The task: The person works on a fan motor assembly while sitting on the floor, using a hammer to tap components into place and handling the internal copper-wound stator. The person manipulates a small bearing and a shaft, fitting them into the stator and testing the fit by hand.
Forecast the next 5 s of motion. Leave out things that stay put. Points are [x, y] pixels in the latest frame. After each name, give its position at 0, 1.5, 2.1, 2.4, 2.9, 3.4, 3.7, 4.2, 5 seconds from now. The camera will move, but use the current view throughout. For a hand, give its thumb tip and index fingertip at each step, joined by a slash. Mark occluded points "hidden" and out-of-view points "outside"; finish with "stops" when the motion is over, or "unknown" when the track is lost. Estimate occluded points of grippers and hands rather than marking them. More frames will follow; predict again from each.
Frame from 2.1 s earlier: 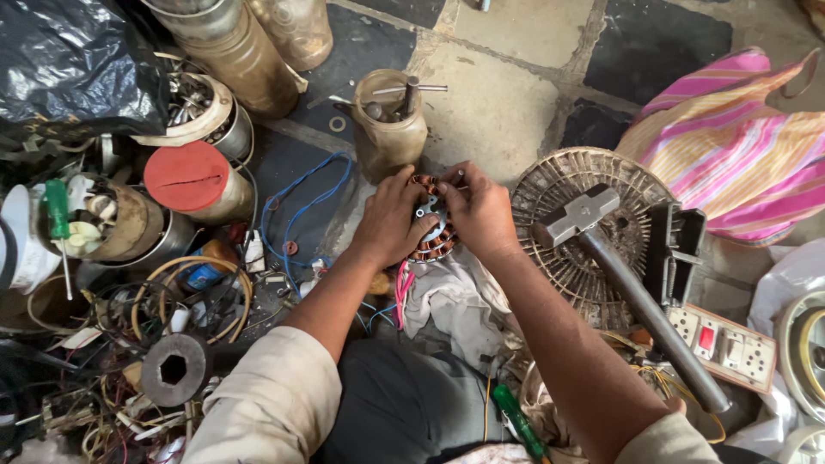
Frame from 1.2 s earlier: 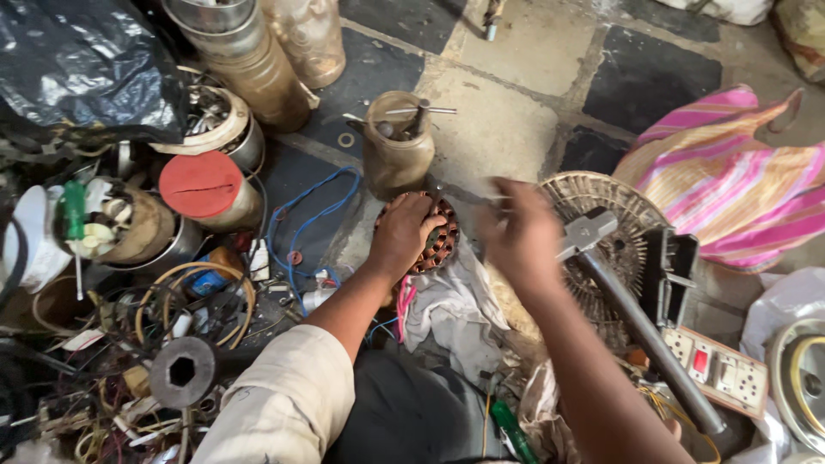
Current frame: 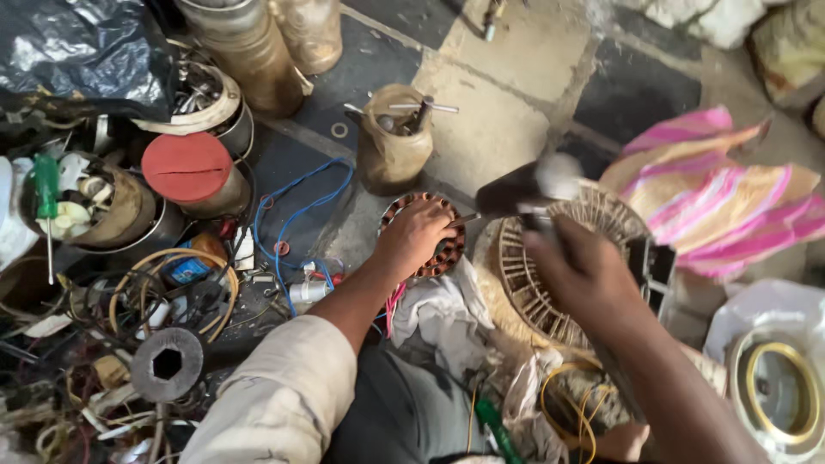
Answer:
copper-wound fan stator with shaft: [425, 236] [376, 220] [401, 227] [391, 234] [426, 288] [429, 285] [429, 280] [430, 279] [435, 243]
steel sledge hammer: [554, 245] [615, 301] [602, 304] stops
thin steel punch rod: [462, 220] [330, 177] [399, 193] [363, 188] [371, 231] [369, 233] [365, 232] [371, 223] [434, 193]
left hand: [454, 234]/[448, 220] [356, 187]/[355, 192] [413, 226]/[389, 209] [390, 219]/[361, 214] [421, 249]/[396, 253] [422, 242]/[398, 244] [419, 239]/[396, 243] [418, 225]/[415, 230] [448, 195]/[440, 190]
right hand: [537, 245]/[547, 252] [588, 286]/[609, 254] [583, 286]/[602, 259] [589, 291]/[608, 264] [519, 312]/[528, 281] [448, 329]/[456, 296] [475, 312]/[479, 286] [432, 308]/[450, 276] [443, 246]/[430, 233]

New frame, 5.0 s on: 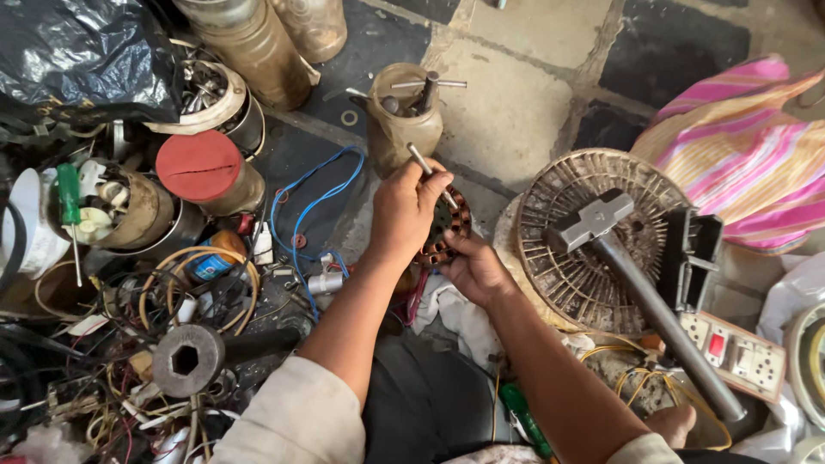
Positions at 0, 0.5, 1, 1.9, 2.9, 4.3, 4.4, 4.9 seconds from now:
copper-wound fan stator with shaft: [438, 227] [441, 227] [433, 221] [431, 217] [425, 228] [421, 228] [420, 239] [421, 228]
steel sledge hammer: [633, 284] [633, 284] [633, 284] [633, 284] [633, 284] [554, 253] [529, 269] [570, 250]
thin steel punch rod: [432, 175] [436, 189] [451, 205] [475, 226] [461, 209] [460, 212] stops
left hand: [445, 176]/[438, 172] [450, 191]/[441, 187] [459, 216]/[450, 209] [470, 240]/[469, 219] [455, 227]/[446, 214] [447, 232]/[450, 223] [438, 243]/[451, 232] [451, 232]/[445, 208]
right hand: [448, 230]/[435, 218] [447, 233]/[433, 219] [448, 235]/[439, 215] [450, 239]/[445, 226] [454, 226]/[446, 216] [519, 245]/[532, 227] [492, 265]/[501, 249] [545, 226]/[545, 247]

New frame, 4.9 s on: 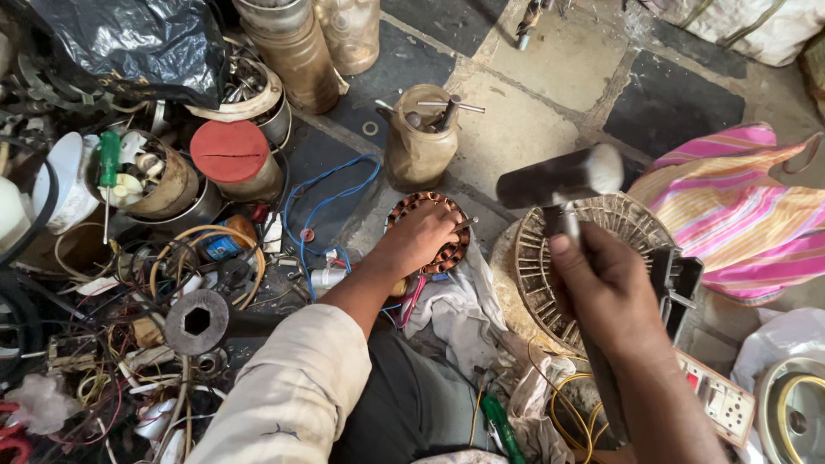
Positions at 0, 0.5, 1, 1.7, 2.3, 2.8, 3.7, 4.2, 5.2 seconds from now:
copper-wound fan stator with shaft: [429, 232] [418, 236] [425, 231] [427, 233] [425, 227] [422, 237] [410, 229] [419, 233] [443, 203]
steel sledge hammer: [576, 263] [515, 276] [565, 260] [535, 266] [563, 272] [541, 267] [548, 238] [637, 297] [631, 303]
thin steel punch rod: [464, 224] [457, 218] [451, 211] [457, 213] [462, 214] [457, 222] [422, 201] [403, 189] [407, 162]
left hand: [457, 239]/[455, 216] [439, 238]/[452, 216] [453, 230]/[449, 221] [451, 236]/[451, 226] [451, 229]/[449, 213] [446, 231]/[450, 215] [428, 231]/[428, 224] [418, 196]/[414, 192] [424, 168]/[430, 172]
right hand: [556, 238]/[552, 259] [492, 269]/[504, 258] [546, 244]/[546, 247] [514, 253]/[515, 249] [542, 262]/[543, 259] [520, 250]/[520, 247] [529, 232]/[529, 241] [605, 280]/[623, 248] [471, 214]/[469, 198]

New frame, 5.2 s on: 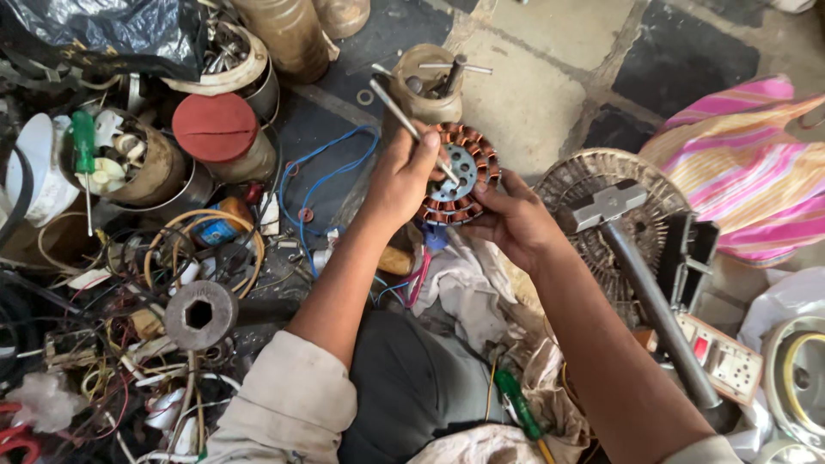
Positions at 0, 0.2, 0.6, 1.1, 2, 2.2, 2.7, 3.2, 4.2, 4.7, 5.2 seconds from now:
copper-wound fan stator with shaft: [451, 174] [444, 195] [447, 202] [453, 201] [452, 206] [450, 209] [446, 203] [450, 202] [447, 200] [450, 199] [442, 203]
steel sledge hammer: [638, 273] [638, 273] [638, 273] [638, 273] [638, 273] [638, 273] [638, 273] [638, 273] [629, 257] [627, 221] [577, 216]
thin steel punch rod: [412, 131] [407, 159] [415, 164] [429, 164] [447, 171] [458, 174] [478, 190] [483, 185] [487, 189] [493, 189] [483, 191]
left hand: [431, 138]/[436, 142] [428, 160]/[431, 166] [432, 168]/[428, 171] [449, 174]/[442, 172] [466, 185]/[456, 178] [473, 188]/[463, 181] [484, 203]/[480, 183] [484, 203]/[480, 181] [481, 201]/[481, 184] [484, 207]/[482, 190] [475, 203]/[479, 192]
right hand: [480, 186]/[477, 169] [469, 189]/[473, 179] [480, 194]/[479, 194] [490, 196]/[484, 188] [474, 178]/[462, 171] [471, 179]/[460, 172] [476, 185]/[470, 172] [483, 184]/[471, 184] [606, 249]/[627, 235] [582, 200]/[585, 188] [559, 196]/[573, 183]

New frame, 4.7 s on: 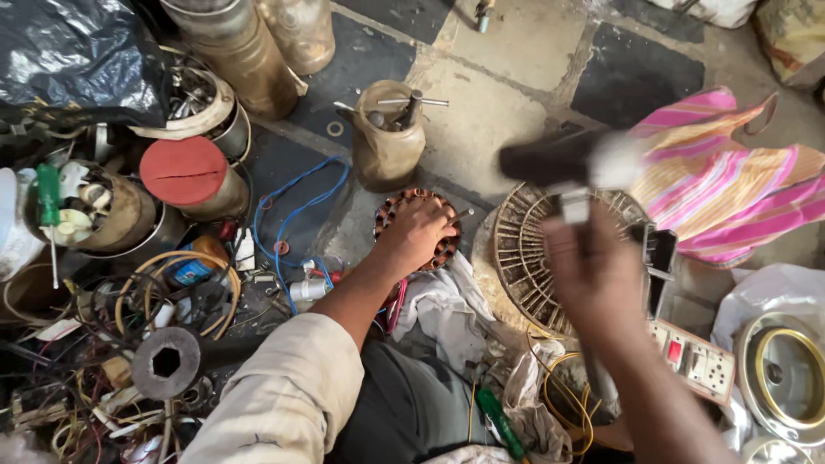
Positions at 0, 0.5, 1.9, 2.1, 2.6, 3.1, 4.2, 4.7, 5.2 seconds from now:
copper-wound fan stator with shaft: [419, 229] [412, 234] [404, 222] [407, 223] [408, 216] [405, 219] [425, 238] [574, 339] [616, 395]
steel sledge hammer: [580, 245] [536, 242] [590, 210] [545, 211] [598, 191] [617, 242] [593, 268] stops
thin steel punch rod: [460, 217] [451, 219] [437, 207] [439, 205] [443, 200] [435, 201] [240, 181] [489, 331] [547, 349]
white rag: [447, 308] [447, 308] [447, 308] [447, 308] [447, 308] [447, 308] [447, 308] [497, 283] [549, 363]
left hand: [453, 234]/[449, 218] [445, 231]/[447, 220] [428, 224]/[435, 219] [433, 223]/[431, 213] [430, 223]/[438, 217] [436, 216]/[427, 201] [270, 199]/[288, 213] [507, 324]/[486, 303] [551, 345]/[534, 325]
right hand: [535, 230]/[538, 216] [516, 225]/[529, 210] [556, 194]/[567, 184] [514, 199]/[533, 191] [559, 172]/[572, 156] [581, 229]/[604, 218] [461, 223]/[431, 214] [596, 294]/[558, 302] [634, 349]/[613, 365]

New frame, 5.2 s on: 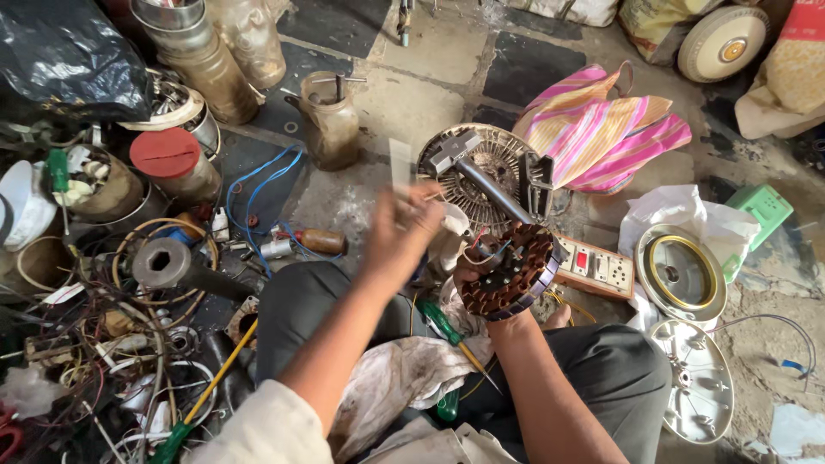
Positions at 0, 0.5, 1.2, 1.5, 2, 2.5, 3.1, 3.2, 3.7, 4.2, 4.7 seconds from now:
copper-wound fan stator with shaft: [513, 271] [615, 324] [641, 331] [594, 311] [572, 303] [583, 303] [571, 302] [569, 294] [577, 301] [586, 309] [568, 301]
thin steel punch rod: [401, 174] [310, 141] [359, 199] [349, 180] [363, 213] [377, 246] [413, 260] stops
white rag: [446, 238] [408, 236] [404, 224] [383, 236] [348, 218] [382, 218] stops
left hand: [432, 209]/[424, 203] [350, 148]/[331, 156] [342, 197]/[354, 192] [329, 198]/[331, 194] [339, 213]/[351, 197] [369, 254]/[371, 234] [565, 280]/[555, 281] [555, 277]/[547, 281] [554, 294]/[549, 270] [559, 316]/[597, 299] [538, 315]/[578, 289]
right hand: [523, 235]/[503, 243] [657, 280]/[633, 284] [639, 277]/[621, 306] [630, 268]/[605, 288] [606, 266]/[572, 271] [603, 268]/[568, 266] [548, 267]/[547, 258] [574, 265]/[553, 261] [579, 262]/[552, 262] [602, 263]/[571, 270] [597, 262]/[556, 277]

